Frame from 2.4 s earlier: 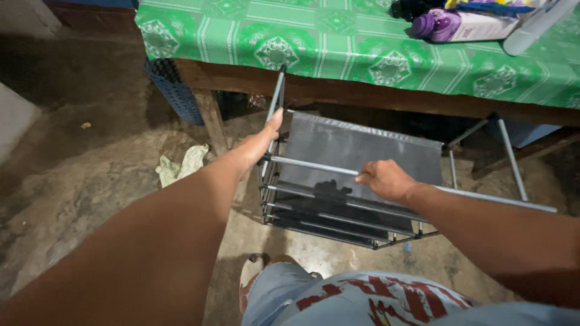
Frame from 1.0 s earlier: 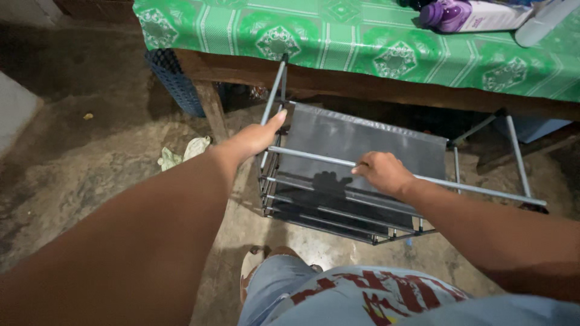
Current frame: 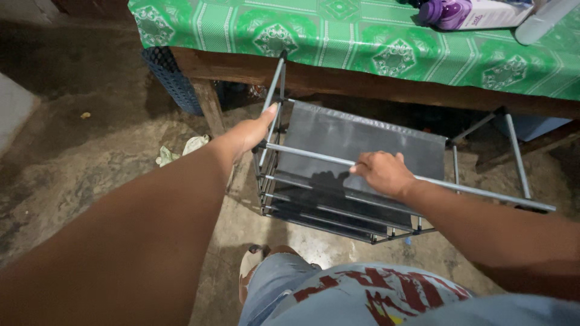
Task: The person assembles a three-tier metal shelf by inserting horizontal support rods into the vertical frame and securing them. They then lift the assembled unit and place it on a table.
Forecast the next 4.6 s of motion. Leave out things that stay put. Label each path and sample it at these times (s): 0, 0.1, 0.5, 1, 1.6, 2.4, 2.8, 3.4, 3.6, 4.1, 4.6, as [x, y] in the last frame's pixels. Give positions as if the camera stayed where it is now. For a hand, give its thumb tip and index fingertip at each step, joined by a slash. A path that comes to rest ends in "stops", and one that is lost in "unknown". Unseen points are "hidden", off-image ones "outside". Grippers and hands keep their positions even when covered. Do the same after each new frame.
long gray metal rod: [405, 177] [406, 178] [403, 179] [403, 184] [399, 177] [395, 183] [389, 178] [389, 175] [390, 175] [390, 176] [388, 187]
left hand: [274, 107]/[264, 128] [274, 108]/[264, 128] [273, 109]/[264, 127] [273, 108]/[270, 129] [281, 104]/[268, 124] [277, 123]/[268, 116] [266, 136]/[265, 122] [265, 149]/[267, 134] [266, 150]/[268, 135] [273, 159]/[273, 139] [274, 168]/[278, 155]
right hand: [352, 169]/[358, 171] [352, 171]/[358, 174] [350, 173]/[359, 178] [347, 178]/[356, 178] [350, 174]/[353, 174] [339, 177]/[344, 172] [335, 171]/[337, 168] [322, 165]/[321, 159] [318, 164]/[316, 157] [322, 167]/[323, 162] [349, 184]/[347, 175]

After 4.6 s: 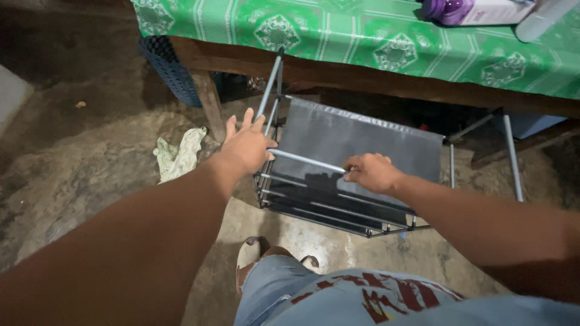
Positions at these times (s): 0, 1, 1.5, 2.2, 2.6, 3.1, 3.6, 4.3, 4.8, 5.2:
metal rack with gray fabric shelves: [357, 165] [357, 165] [357, 165] [357, 165] [357, 165] [357, 165] [369, 174] [373, 178] stops
long gray metal rod: [385, 183] [376, 180] [375, 184] [376, 192] [378, 195] [369, 192] [368, 191] [367, 190] [359, 190] [357, 190]
left hand: [272, 160]/[276, 147] [301, 167]/[304, 156] [310, 174]/[315, 163] [314, 182]/[319, 172] [328, 186]/[336, 164] [359, 194]/[359, 170] [394, 203]/[388, 174] [443, 214]/[435, 182] [466, 226]/[457, 195] [478, 235]/[470, 204]
right hand: [346, 178]/[345, 170] [393, 195]/[393, 185] [419, 205]/[416, 197] [422, 214]/[420, 202] [433, 220]/[430, 203] [458, 221]/[457, 207] [490, 232]/[491, 214] [516, 244]/[516, 218] [520, 243]/[513, 220] [520, 241]/[509, 225]

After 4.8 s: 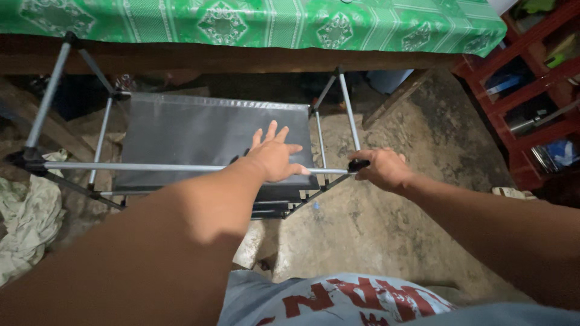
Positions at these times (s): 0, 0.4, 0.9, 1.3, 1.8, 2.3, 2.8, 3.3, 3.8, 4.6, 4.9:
metal rack with gray fabric shelves: [217, 152] [217, 152] [214, 154] [211, 154] [207, 152] stops
long gray metal rod: [201, 168] [199, 169] [192, 172] [181, 171] [176, 158] [175, 157] [175, 154] [177, 158] [177, 152] [171, 155] [171, 154]
left hand: [307, 175]/[301, 148] [318, 180]/[313, 154] [333, 187]/[329, 163] [339, 186]/[336, 168] [335, 177]/[332, 166] [334, 174]/[332, 164] [336, 166]/[333, 163] [339, 165]/[338, 160] [337, 164]/[335, 157] [329, 166]/[325, 158] [320, 164]/[312, 157]
right hand: [357, 177]/[351, 159] [357, 175]/[350, 164] [355, 176]/[349, 166] [350, 176]/[345, 165] [349, 172]/[342, 159] [350, 168]/[345, 152] [353, 170]/[344, 155] [356, 169]/[349, 155] [353, 166]/[347, 154] stops

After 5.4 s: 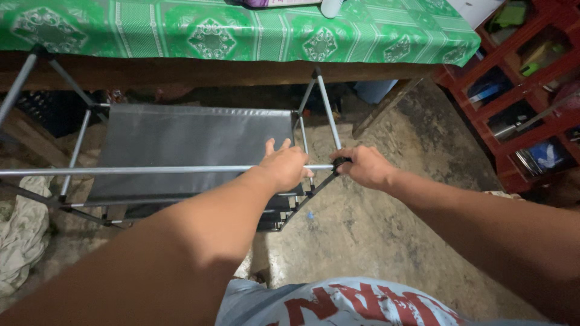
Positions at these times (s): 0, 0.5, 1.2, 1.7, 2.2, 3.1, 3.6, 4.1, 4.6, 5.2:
metal rack with gray fabric shelves: [198, 163] [197, 160] [197, 164] [198, 163] [201, 161] [197, 146] [191, 126] [183, 125] [178, 125] [173, 127]
long gray metal rod: [166, 169] [163, 164] [163, 171] [165, 172] [173, 173] [160, 140] [149, 128] [136, 118] [131, 122] [126, 125]
left hand: [311, 175]/[306, 167] [308, 170]/[304, 173] [308, 170]/[306, 173] [312, 173]/[309, 175] [313, 165]/[308, 170] [300, 132]/[295, 137] [286, 114]/[280, 120] [275, 99]/[272, 109] stops
right hand: [340, 170]/[333, 159] [340, 171]/[333, 152] [340, 167]/[336, 161] [343, 170]/[337, 164] [339, 157]/[340, 143] [330, 121]/[326, 110] [315, 98]/[314, 89] [302, 81]/[301, 72] [301, 86]/[303, 75] [297, 89]/[301, 79]

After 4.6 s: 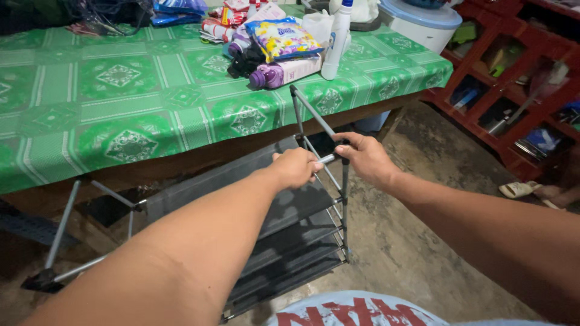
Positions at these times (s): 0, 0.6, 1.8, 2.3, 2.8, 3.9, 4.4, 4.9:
metal rack with gray fabric shelves: [242, 206] [239, 209] [239, 208] [238, 210] [237, 208] [243, 213] [246, 214] [251, 214]
long gray metal rod: [205, 213] [202, 217] [203, 215] [203, 214] [203, 218] [210, 219] [213, 219] [227, 209]
left hand: [321, 166]/[319, 171] [320, 169]/[318, 175] [312, 172]/[309, 178] [309, 176]/[304, 181] [313, 172]/[309, 180] [307, 179]/[302, 189] [304, 182]/[300, 191] [288, 193]/[281, 203]
right hand: [339, 150]/[335, 140] [336, 154]/[335, 144] [335, 152]/[333, 141] [336, 158]/[333, 147] [335, 155]/[331, 145] [336, 161]/[334, 149] [334, 177]/[328, 167] [332, 180]/[329, 174]

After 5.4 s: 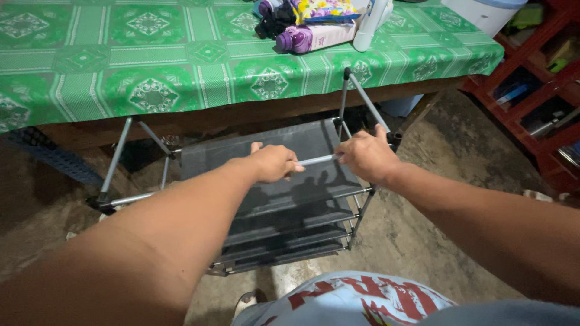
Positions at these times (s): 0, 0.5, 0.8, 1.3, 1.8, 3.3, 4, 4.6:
metal rack with gray fabric shelves: [269, 177] [270, 178] [272, 178] [264, 190] [262, 193] [243, 218] [242, 247] [280, 261]
long gray metal rod: [254, 171] [261, 171] [263, 171] [262, 176] [272, 181] [249, 195] [252, 216] [284, 228]
left hand: [302, 170]/[296, 173] [275, 175]/[270, 180] [279, 175]/[274, 180] [279, 178]/[274, 182] [262, 186]/[256, 188] [241, 202]/[242, 207] [258, 219]/[247, 221] [299, 223]/[284, 215]
right hand: [343, 161]/[340, 157] [350, 162]/[347, 155] [341, 167]/[340, 161] [321, 177]/[317, 171] [331, 182]/[327, 179] [316, 180]/[309, 173] [307, 197]/[307, 194] [312, 228]/[316, 221]

